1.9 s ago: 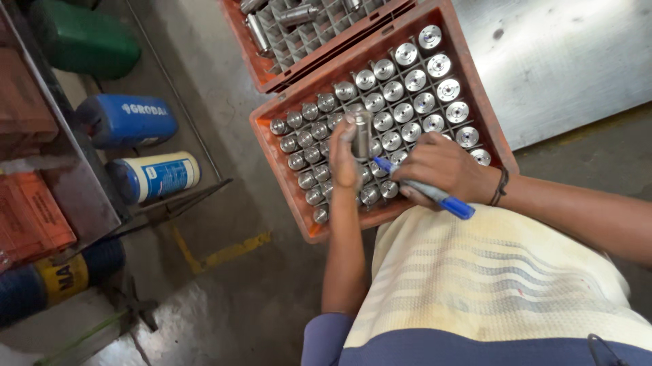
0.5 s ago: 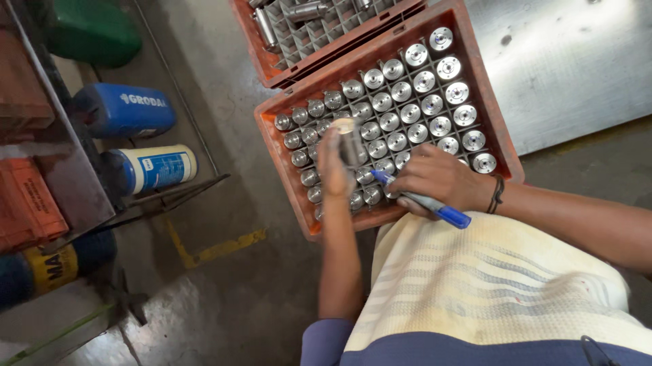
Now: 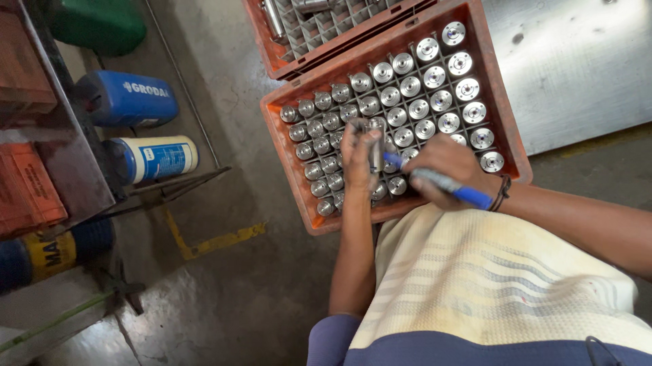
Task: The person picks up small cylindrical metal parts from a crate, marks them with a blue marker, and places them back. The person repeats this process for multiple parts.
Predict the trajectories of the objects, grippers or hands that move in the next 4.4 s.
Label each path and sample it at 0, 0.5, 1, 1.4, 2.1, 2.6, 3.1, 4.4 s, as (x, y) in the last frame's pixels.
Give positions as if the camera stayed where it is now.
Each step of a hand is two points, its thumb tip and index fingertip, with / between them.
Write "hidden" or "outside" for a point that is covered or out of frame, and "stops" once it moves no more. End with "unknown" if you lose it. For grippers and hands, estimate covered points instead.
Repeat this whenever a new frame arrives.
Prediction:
blue marker: (438, 181) (444, 166) (433, 179) (438, 170) (444, 166) (446, 162) (427, 191) (444, 163)
cylindrical metal part: (375, 150) (350, 134) hidden hidden hidden (357, 133) stops
cylindrical metal part: (348, 113) (348, 113) (341, 124) (376, 138) (348, 112) stops
cylindrical metal part: (341, 93) (341, 93) (341, 93) (341, 93) (341, 93) (334, 93) (374, 130) (342, 92)
cylindrical metal part: (323, 101) (323, 101) (323, 101) (323, 101) (323, 101) (323, 101) (323, 101) (305, 113)
left hand: (373, 131)/(370, 122) (357, 132)/(340, 114) (332, 119)/(336, 105) (362, 120)/(373, 111) (355, 108)/(337, 95) (339, 94)/(319, 84) (352, 111)/(372, 104) (316, 110)/(301, 102)
right hand: (410, 182)/(405, 176) (419, 165)/(416, 155) (412, 175)/(408, 166) (411, 178)/(406, 171) (420, 164)/(415, 154) (423, 160)/(419, 150) (412, 175)/(405, 170) (416, 163)/(411, 153)

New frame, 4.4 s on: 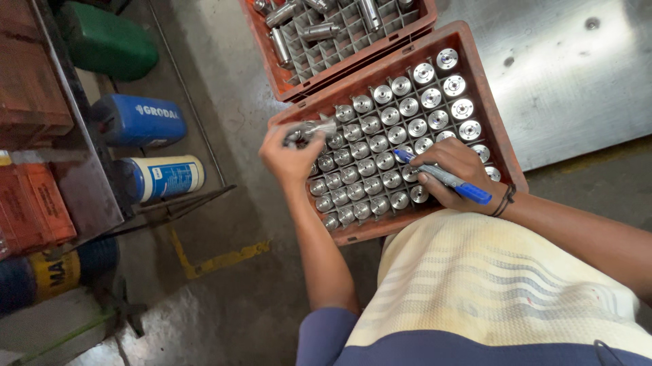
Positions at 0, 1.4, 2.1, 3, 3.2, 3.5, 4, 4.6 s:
blue marker: (443, 177) (432, 181) (423, 201) (432, 180) (412, 203) (422, 191) (426, 185) (426, 183)
cylindrical metal part: (311, 132) (328, 120) stops
cylindrical metal part: (342, 157) (342, 157) (371, 159) hidden hidden hidden hidden (343, 154)
cylindrical metal part: (349, 174) (349, 174) hidden (327, 162) (350, 162) (366, 166) (340, 162) (350, 173)
left hand: (320, 129)/(307, 122) (337, 147)/(319, 138) (369, 145)/(367, 134) (339, 162)/(325, 146) (335, 154)/(348, 141) (351, 152)/(361, 146) (351, 164)/(331, 150) (335, 172)/(313, 156)
right hand: (417, 177)/(412, 168) (412, 181)/(407, 171) (406, 192)/(400, 186) (406, 182)/(402, 174) (396, 196)/(392, 188) (399, 200)/(394, 193) (404, 188)/(399, 179) (406, 185)/(400, 176)

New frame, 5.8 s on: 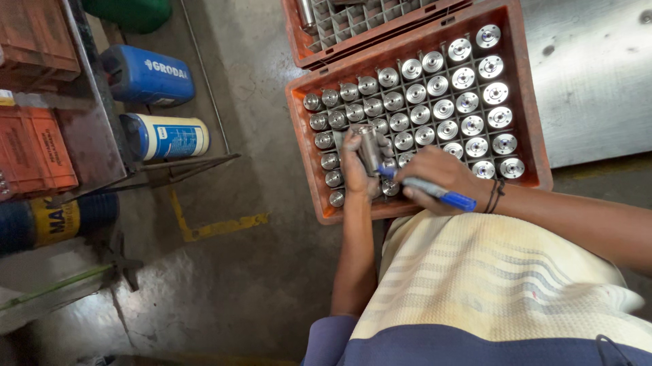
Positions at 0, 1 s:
blue marker: (427, 188) (420, 169)
cylindrical metal part: (337, 119) (367, 138)
left hand: (357, 137)/(363, 128) (356, 121)/(363, 111)

